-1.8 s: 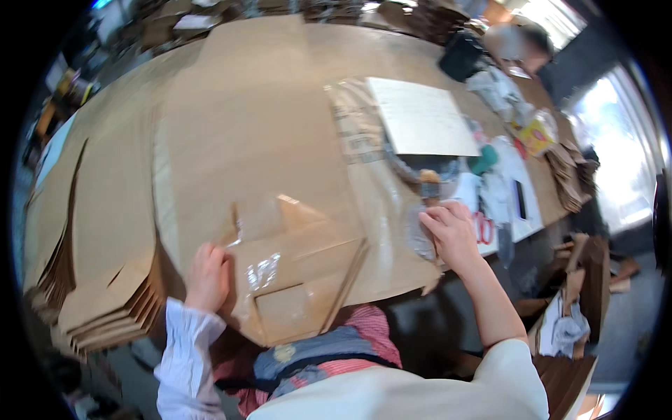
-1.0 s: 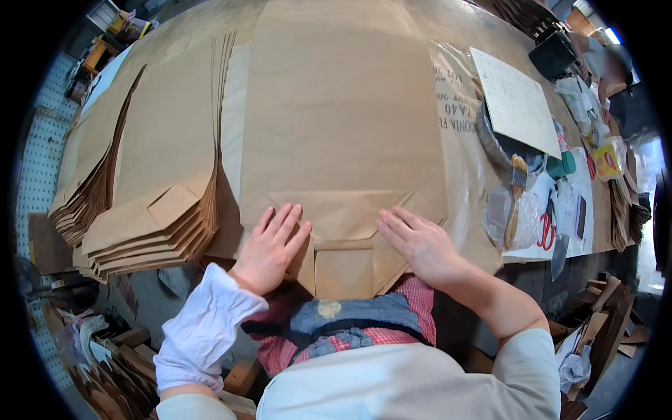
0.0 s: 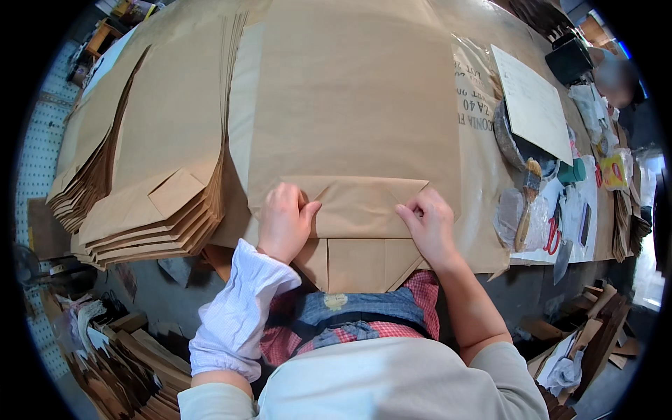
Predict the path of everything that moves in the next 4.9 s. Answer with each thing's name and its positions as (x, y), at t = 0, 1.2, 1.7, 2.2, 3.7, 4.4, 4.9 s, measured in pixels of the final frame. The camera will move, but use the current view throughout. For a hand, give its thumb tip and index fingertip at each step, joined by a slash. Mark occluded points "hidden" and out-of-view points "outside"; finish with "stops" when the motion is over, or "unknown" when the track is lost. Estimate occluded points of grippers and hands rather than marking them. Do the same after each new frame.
brown paper bag: (355, 126) (316, 78) (165, 133) (175, 109) stops
brown paper bag: (357, 265) (357, 265) (328, 96) (352, 114) (359, 121) (348, 112) (356, 118)
left hand: (315, 201)/(300, 206) (303, 183)/(301, 177) (135, 221)/(144, 200) (304, 178)/(301, 152) (303, 189)/(313, 169) (339, 145)/(333, 142) (334, 220)/(331, 218)
right hand: (399, 206)/(412, 210) (406, 202)/(402, 183) (387, 208)/(383, 196) (407, 181)/(415, 163) (365, 206)/(365, 192) (375, 198)/(370, 193) (390, 227)/(379, 200)

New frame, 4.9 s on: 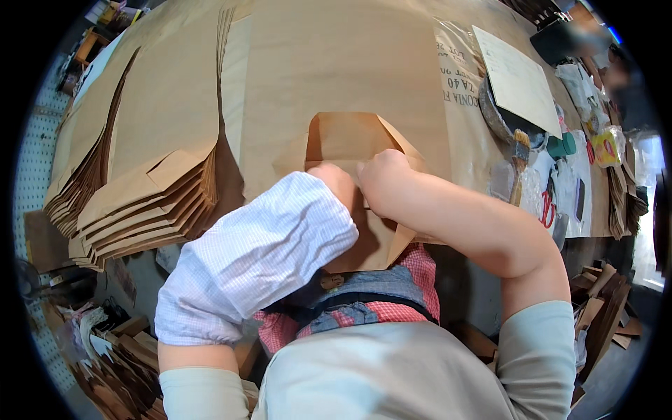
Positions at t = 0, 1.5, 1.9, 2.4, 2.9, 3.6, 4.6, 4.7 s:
wooden-handled glue brush: (519, 168) (545, 144) (549, 137) (563, 138) (354, 159) (436, 183) (359, 182) (369, 183)
brown paper bag: (341, 100) (352, 86) (350, 82) (359, 80) (336, 104) (338, 104) stops
left hand: (326, 200)/(323, 199) (309, 221)/(305, 183) (301, 228)/(302, 186) (309, 241)/(303, 166) (329, 231)/(315, 141) (310, 226)/(299, 194) (314, 171)/(302, 168) (314, 171)/(302, 168)
right hand: (381, 205)/(369, 179) (539, 145)/(539, 141) (546, 133)/(544, 135) (574, 138)/(569, 137) (340, 159)/(339, 167) (436, 191)/(433, 184) (353, 178)/(356, 184) (366, 179)/(369, 185)

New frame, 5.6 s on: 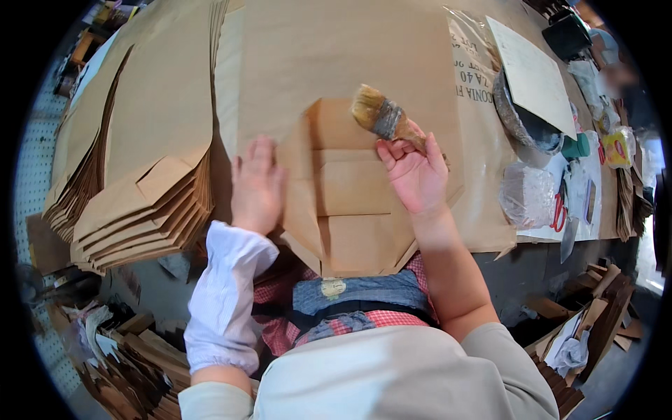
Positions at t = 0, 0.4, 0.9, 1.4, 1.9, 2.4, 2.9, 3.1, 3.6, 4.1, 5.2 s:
wooden-handled glue brush: (397, 126) (385, 148) (428, 226) (379, 261) (359, 252) (422, 240) (465, 157) (432, 122) (340, 115) (540, 174) (537, 180)
brown paper bag: (346, 105) (345, 104) (352, 89) (347, 94) (337, 101) (355, 106) (354, 88) (358, 84) (338, 71) (373, 62) (360, 92)
left hand: (303, 172)/(290, 138) (327, 218)/(312, 169) (317, 175)/(318, 134) (318, 167)/(320, 132) (319, 152)/(320, 134) (314, 151)/(318, 133) (309, 174)/(319, 152) (312, 173)/(324, 152) (315, 177)/(309, 157) (308, 176)/(304, 161) (290, 211)/(316, 188)
right hand: (435, 136)/(410, 121) (415, 140)/(395, 131) (425, 227)/(420, 214) (389, 277)/(385, 264) (370, 272)/(352, 254) (416, 261)/(414, 249) (453, 164)/(451, 156) (421, 119)/(420, 119) (334, 113)/(336, 111) (532, 180)/(534, 157) (434, 218)/(414, 190)

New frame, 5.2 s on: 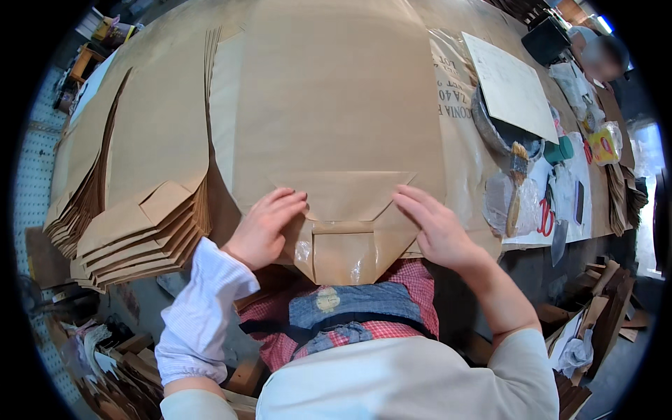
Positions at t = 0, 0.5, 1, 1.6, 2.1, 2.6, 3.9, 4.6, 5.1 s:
brown paper bag: (336, 121) (337, 116) (337, 114) (341, 115) (276, 69) (134, 159) (157, 118) stops
brown paper bag: hidden (345, 253) (345, 253) (345, 253) (345, 253) (305, 88) (362, 101) (352, 109) (345, 121)
stack of brown paper bags: hidden hidden hidden hidden hidden (326, 119) (345, 154) (351, 170) (348, 171)
left hand: (280, 234)/(303, 211) (292, 235)/(287, 227) (308, 185)/(280, 195) (320, 229)/(309, 176) (289, 172)/(283, 171) (123, 242)/(127, 228) (221, 136)/(229, 140) (238, 141)/(251, 142) (248, 145)/(253, 149)
right hand: (417, 233)/(395, 208) (399, 228)/(403, 223) (376, 185)/(397, 191) (343, 237)/(361, 185) (387, 177)/(385, 155) (376, 189)/(371, 174) (441, 155)/(442, 128) (383, 260)/(379, 228) (371, 277)/(352, 261)

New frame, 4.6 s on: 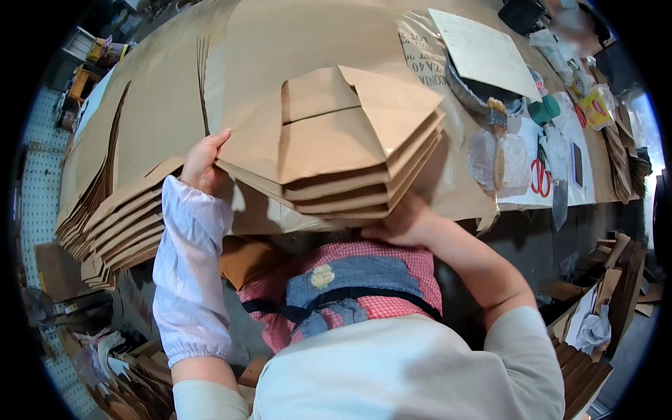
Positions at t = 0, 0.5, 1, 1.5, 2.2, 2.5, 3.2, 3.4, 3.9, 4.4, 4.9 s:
brown paper bag: (320, 84) (318, 98) (315, 94) (309, 96) (310, 91) (316, 97) (308, 81) (309, 85) (292, 77) (305, 83) (304, 87)
stack of brown paper bags: (331, 142) (329, 145) (323, 136) (318, 129) hidden hidden hidden hidden hidden hidden hidden
left hand: (228, 129)/(240, 130) (238, 134)/(244, 138) (253, 166)/(236, 148) (252, 180)/(241, 176) (265, 176)/(265, 170) (317, 205)/(297, 155) (296, 148)/(282, 132) (277, 158)/(285, 142) (300, 125)/(297, 118) (326, 170)/(321, 173) (276, 192)/(283, 163)
right hand: (370, 224)/(362, 193) (362, 245)/(341, 229) (434, 209)/(438, 205) (408, 156)/(414, 134) (390, 147)/(385, 139) (342, 196)/(339, 143) (366, 133)/(365, 118) (299, 157)/(303, 150) (317, 121)/(317, 112) (373, 187)/(370, 166) (408, 164)/(397, 154)

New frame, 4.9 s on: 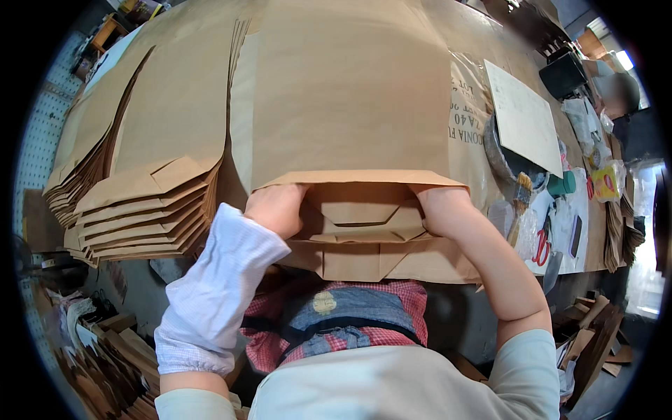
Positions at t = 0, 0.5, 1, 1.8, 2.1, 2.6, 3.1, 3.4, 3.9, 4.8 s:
wooden-handled glue brush: (520, 208) (520, 208) (535, 211) (557, 180) (511, 197) (403, 205) (426, 214) (375, 205) (404, 208) (393, 139)
brown paper bag: (352, 115) (353, 111) (364, 99) (371, 102) (358, 109) (344, 120) (348, 117) stops
left hand: (294, 217)/(306, 187) (315, 210)/(310, 198) (300, 244)/(307, 216) (310, 259)/(312, 179) (328, 250)/(314, 160) (325, 246)/(324, 169) (308, 247)/(301, 219) (315, 241)/(306, 219) (315, 200)/(310, 197) (328, 196)/(330, 195)
right hand: (430, 218)/(421, 203) (401, 205)/(409, 199) (530, 223)/(529, 221) (563, 177)/(559, 175) (534, 187)/(521, 187) (387, 198)/(387, 201) (428, 220)/(424, 207) (382, 213)/(373, 198) (388, 201)/(387, 205) (429, 155)/(410, 140)

